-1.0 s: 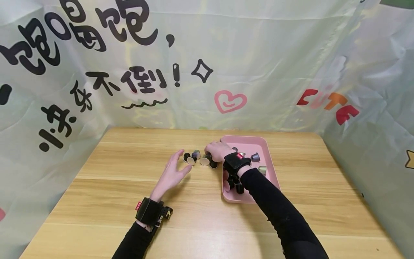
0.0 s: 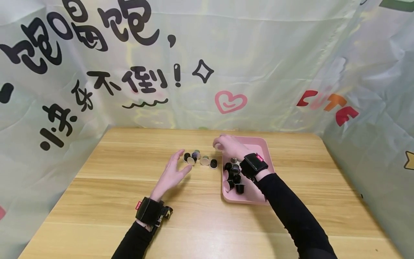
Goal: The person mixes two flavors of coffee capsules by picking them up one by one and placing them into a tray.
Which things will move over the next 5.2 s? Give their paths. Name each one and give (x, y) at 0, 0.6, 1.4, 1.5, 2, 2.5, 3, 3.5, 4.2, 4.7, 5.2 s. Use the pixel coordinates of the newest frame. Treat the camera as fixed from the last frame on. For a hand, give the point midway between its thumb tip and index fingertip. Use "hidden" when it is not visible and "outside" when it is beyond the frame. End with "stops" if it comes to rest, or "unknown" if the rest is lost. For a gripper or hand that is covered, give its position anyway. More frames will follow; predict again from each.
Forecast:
gray-blue coffee capsule: (219, 146) (233, 145) (247, 146) (247, 146) (247, 150) stops
black coffee capsule: (213, 163) (213, 163) (213, 163) (213, 163) (213, 163) (213, 163) (213, 163) (214, 165) (211, 169) (209, 172) (207, 167)
right hand: (223, 150) (234, 145) (246, 148) (248, 148) (247, 148) (251, 155) stops

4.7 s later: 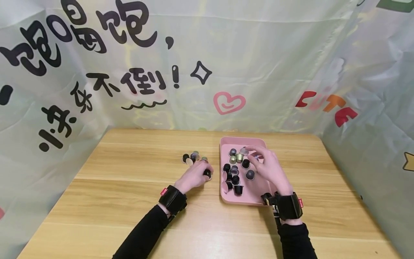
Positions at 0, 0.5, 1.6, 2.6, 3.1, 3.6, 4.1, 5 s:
black coffee capsule: (207, 173) (206, 168) (219, 168) (226, 177) (226, 177) (226, 179) (229, 181) (229, 183)
left hand: (214, 176) (214, 170) (228, 170) (232, 180) (232, 180) (231, 182) (229, 181) (218, 176)

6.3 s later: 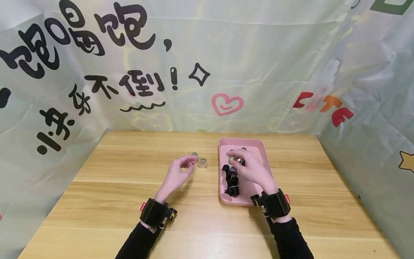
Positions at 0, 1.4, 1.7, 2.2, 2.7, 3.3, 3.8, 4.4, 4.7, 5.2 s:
black coffee capsule: (190, 163) (190, 163) (190, 163) (190, 163) (191, 163) (197, 168) (199, 169) (224, 154) (227, 163) (227, 163)
left hand: (199, 164) (200, 165) (196, 163) (191, 165) (195, 169) (202, 172) (208, 172) (229, 154) (214, 155) (185, 159)
right hand: (232, 159) (222, 160) (223, 160) (227, 158) (226, 158) (229, 158) (233, 156) (238, 154) (239, 154) (230, 152)

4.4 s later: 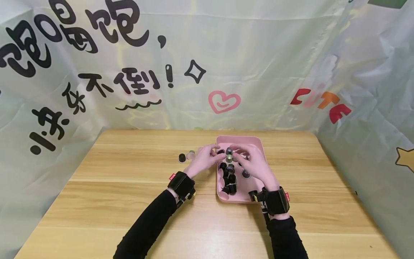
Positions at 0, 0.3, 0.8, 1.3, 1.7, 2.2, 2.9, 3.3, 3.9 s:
black coffee capsule: (221, 153) (223, 160) stops
left hand: (226, 153) (211, 154) (182, 158) (178, 164) stops
right hand: (235, 152) (236, 152) (227, 151) (217, 152) (209, 153) (204, 155) (201, 161) (202, 163) (200, 159)

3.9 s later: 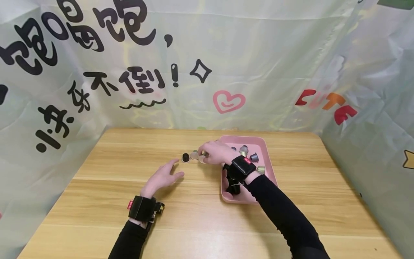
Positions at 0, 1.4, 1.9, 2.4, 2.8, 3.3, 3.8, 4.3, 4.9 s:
metallic green coffee capsule: (203, 158) (238, 156) (243, 164) (245, 172) (245, 174) (244, 180) (244, 184) (244, 184) hidden
right hand: (205, 159) (239, 157) (243, 166) (246, 173) (246, 175) (247, 175) (243, 171) (234, 171) (226, 172)

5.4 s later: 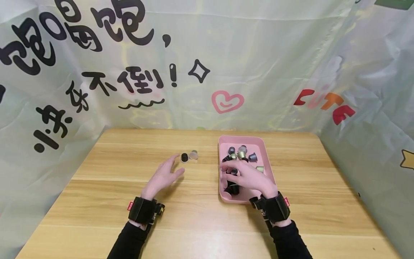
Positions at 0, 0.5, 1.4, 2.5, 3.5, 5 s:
left hand: (183, 162) (186, 157) (192, 160) (196, 166) (196, 165) (188, 163)
right hand: (224, 172) (224, 173) (222, 175) (219, 178) (218, 178) (221, 172)

